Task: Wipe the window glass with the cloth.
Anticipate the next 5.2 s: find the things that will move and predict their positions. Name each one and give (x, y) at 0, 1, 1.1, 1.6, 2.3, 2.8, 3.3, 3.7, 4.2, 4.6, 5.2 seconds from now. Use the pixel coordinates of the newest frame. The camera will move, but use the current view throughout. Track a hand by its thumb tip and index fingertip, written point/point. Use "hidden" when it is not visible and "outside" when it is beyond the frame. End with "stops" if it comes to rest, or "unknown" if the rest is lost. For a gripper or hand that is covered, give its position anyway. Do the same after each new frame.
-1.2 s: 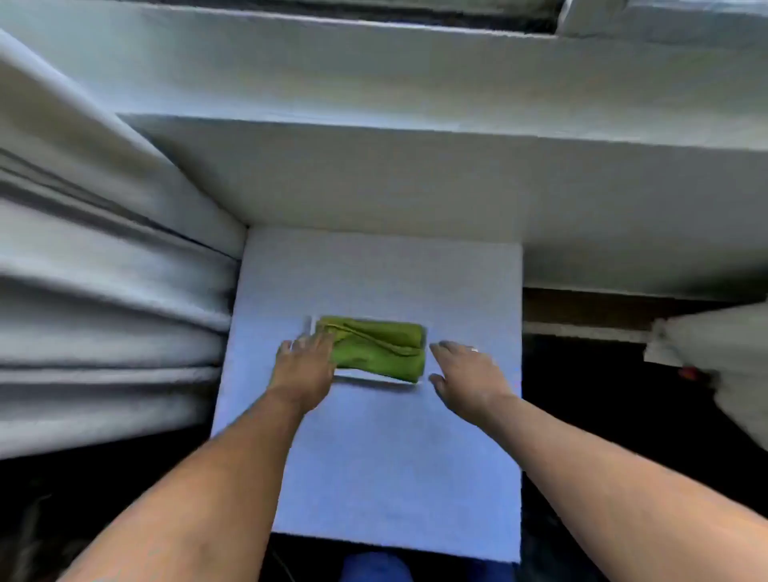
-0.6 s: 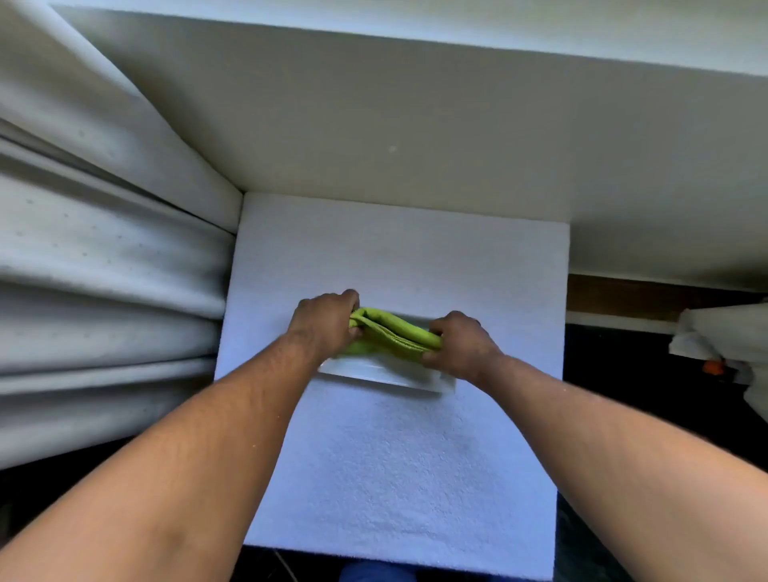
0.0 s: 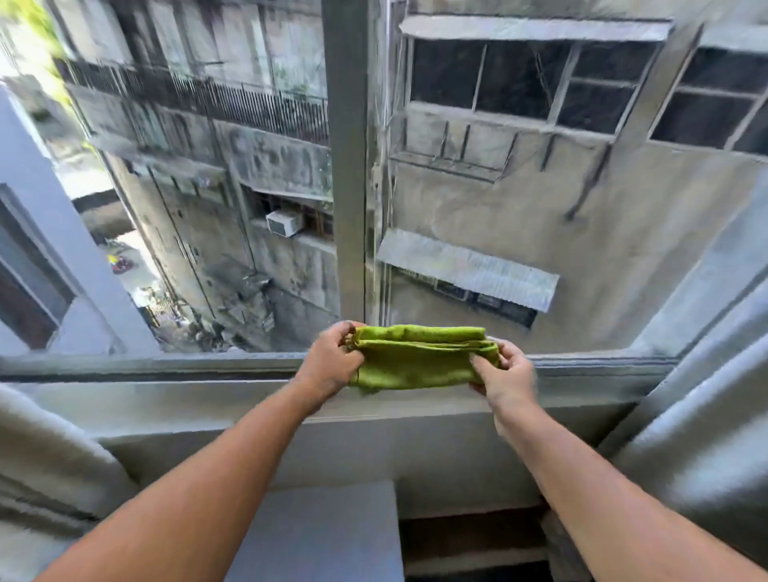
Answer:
green cloth: (420, 358) outside outside outside outside outside outside (573, 75) (568, 86) outside outside
left hand: (355, 358)/(370, 339) outside outside outside outside outside outside outside outside outside outside
right hand: (468, 354)/(476, 343) outside outside outside outside outside outside (547, 54)/(519, 29) (543, 67)/(516, 45) outside outside

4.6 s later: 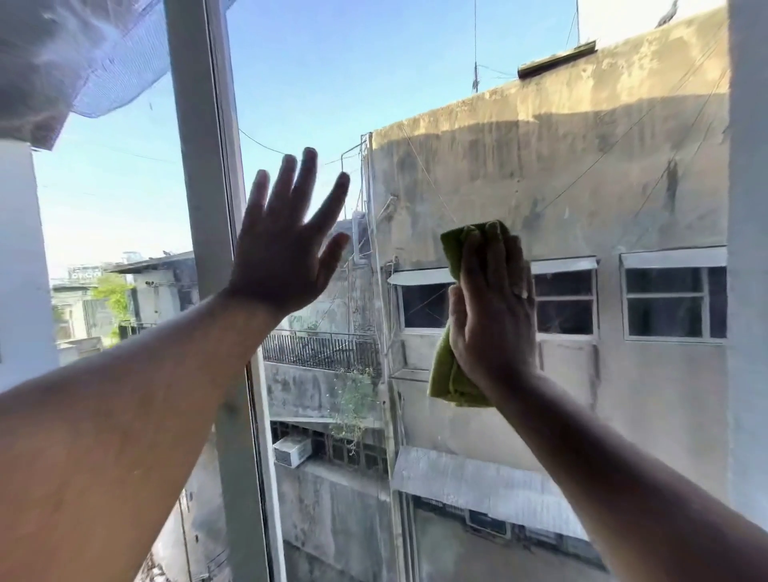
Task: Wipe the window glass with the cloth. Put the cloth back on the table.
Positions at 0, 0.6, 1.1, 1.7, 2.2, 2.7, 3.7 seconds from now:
green cloth: (476, 314) (407, 321) (593, 295) (712, 266) (606, 284) (490, 375) outside
left hand: (346, 230)/(340, 172) (339, 230)/(335, 176) (341, 233)/(336, 178) (428, 249)/(423, 193) (429, 251)/(421, 196) (428, 255)/(421, 199) outside
right hand: (459, 288)/(475, 235) (392, 308)/(372, 252) (566, 265)/(589, 222) (700, 232)/(741, 194) (570, 268)/(575, 218) (475, 399)/(436, 350) outside

